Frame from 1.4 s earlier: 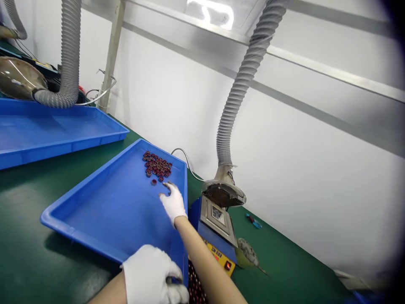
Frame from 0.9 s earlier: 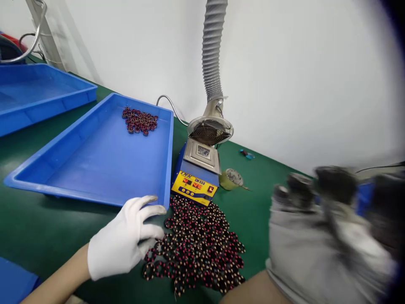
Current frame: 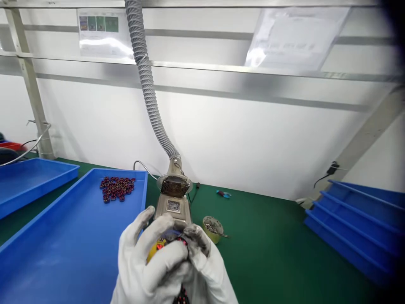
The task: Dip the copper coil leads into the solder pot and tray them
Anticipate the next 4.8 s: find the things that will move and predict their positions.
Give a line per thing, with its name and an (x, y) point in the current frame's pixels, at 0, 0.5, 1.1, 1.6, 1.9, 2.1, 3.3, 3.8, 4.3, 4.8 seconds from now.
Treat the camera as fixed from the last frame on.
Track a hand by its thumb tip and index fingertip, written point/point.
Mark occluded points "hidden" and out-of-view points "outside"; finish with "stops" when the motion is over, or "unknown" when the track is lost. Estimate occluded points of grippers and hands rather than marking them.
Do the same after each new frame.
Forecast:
copper-wound ring coil: (182, 246) (168, 251) (164, 255) (162, 258) (165, 254) (165, 250) (162, 256) (159, 251) (166, 243) (164, 261)
left hand: (170, 255)/(176, 243) (169, 260)/(171, 235) (158, 252)/(166, 241) (164, 262)/(166, 242) (161, 253)/(167, 246) (157, 247)/(164, 239) (140, 236)/(147, 241) (143, 243)/(146, 232) (148, 252)/(157, 225) (142, 237)/(143, 242)
right hand: (184, 243)/(185, 233) (179, 235)/(175, 237) (168, 244)/(163, 231) (162, 264)/(164, 246) (193, 242)/(188, 245) (173, 247)/(173, 232) (165, 246)/(164, 244) (161, 246)/(160, 239) (174, 241)/(169, 236) (168, 239)/(165, 240)

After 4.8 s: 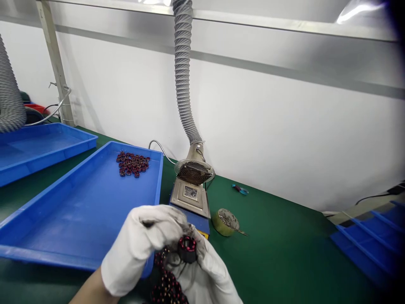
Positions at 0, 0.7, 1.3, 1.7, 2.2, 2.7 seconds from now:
copper-wound ring coil: (187, 248) (191, 247) (195, 251) (196, 247) (194, 245) (187, 251)
left hand: (174, 226)/(175, 232) (176, 243)/(187, 232) (180, 248)/(195, 254) (198, 243)/(203, 227) (185, 233)/(182, 228) (191, 235)/(192, 225)
right hand: (193, 227)/(189, 228) (200, 245)/(189, 228) (193, 235)/(192, 231) (182, 253)/(194, 257) unknown

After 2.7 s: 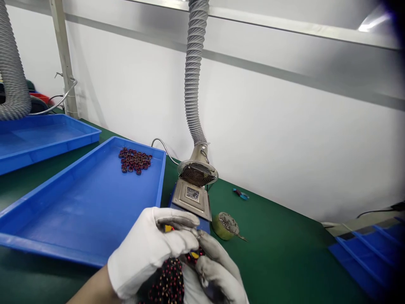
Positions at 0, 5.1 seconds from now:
copper-wound ring coil: (194, 254) (197, 205)
left hand: (200, 239)/(199, 228) (127, 245)/(132, 244)
right hand: (200, 257)/(196, 243) (198, 200)/(198, 197)

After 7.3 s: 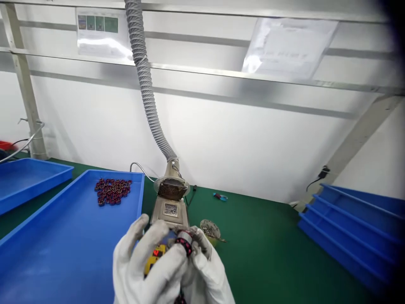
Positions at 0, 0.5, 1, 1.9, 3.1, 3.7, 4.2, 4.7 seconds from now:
copper-wound ring coil: (184, 243) (166, 257) (168, 253) (163, 259) (163, 263) (166, 265) (161, 254) (165, 259)
left hand: (171, 258)/(179, 243) (166, 267)/(169, 243) (158, 257)/(165, 241) (151, 250)/(153, 248) (137, 240)/(140, 242) (136, 249)/(140, 232) (155, 250)/(160, 228) (156, 251)/(159, 240)
right hand: (187, 242)/(182, 233) (168, 261)/(170, 249) (175, 251)/(173, 234) (168, 246)/(164, 243) (169, 253)/(163, 245) (173, 268)/(163, 247) (159, 264)/(169, 266) (169, 276)/(168, 281)

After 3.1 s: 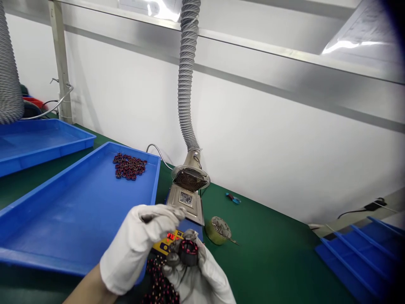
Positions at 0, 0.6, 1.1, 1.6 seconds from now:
copper-wound ring coil: (189, 252) (193, 255) (196, 246) (198, 252)
left hand: (172, 227)/(175, 229) (173, 236)/(177, 220) (190, 241)/(193, 219) (189, 241)/(192, 231)
right hand: (197, 245)/(189, 234) (204, 262)/(188, 236) (191, 255)/(205, 262) (199, 269)/(200, 274)

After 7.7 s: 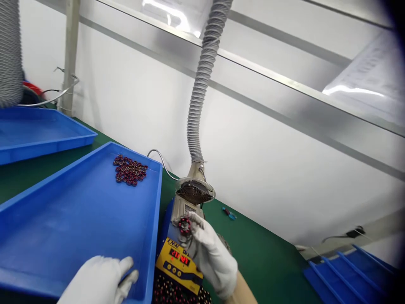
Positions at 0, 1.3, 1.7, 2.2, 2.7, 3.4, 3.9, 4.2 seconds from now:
copper-wound ring coil: hidden hidden outside (257, 284) (231, 285) (234, 281) (221, 278) (223, 281)
right hand: (187, 226)/(184, 216) (281, 288)/(273, 298) outside (280, 295)/(251, 264) outside/(240, 277) (240, 286)/(228, 256) (230, 277)/(215, 257) (229, 279)/(214, 255)

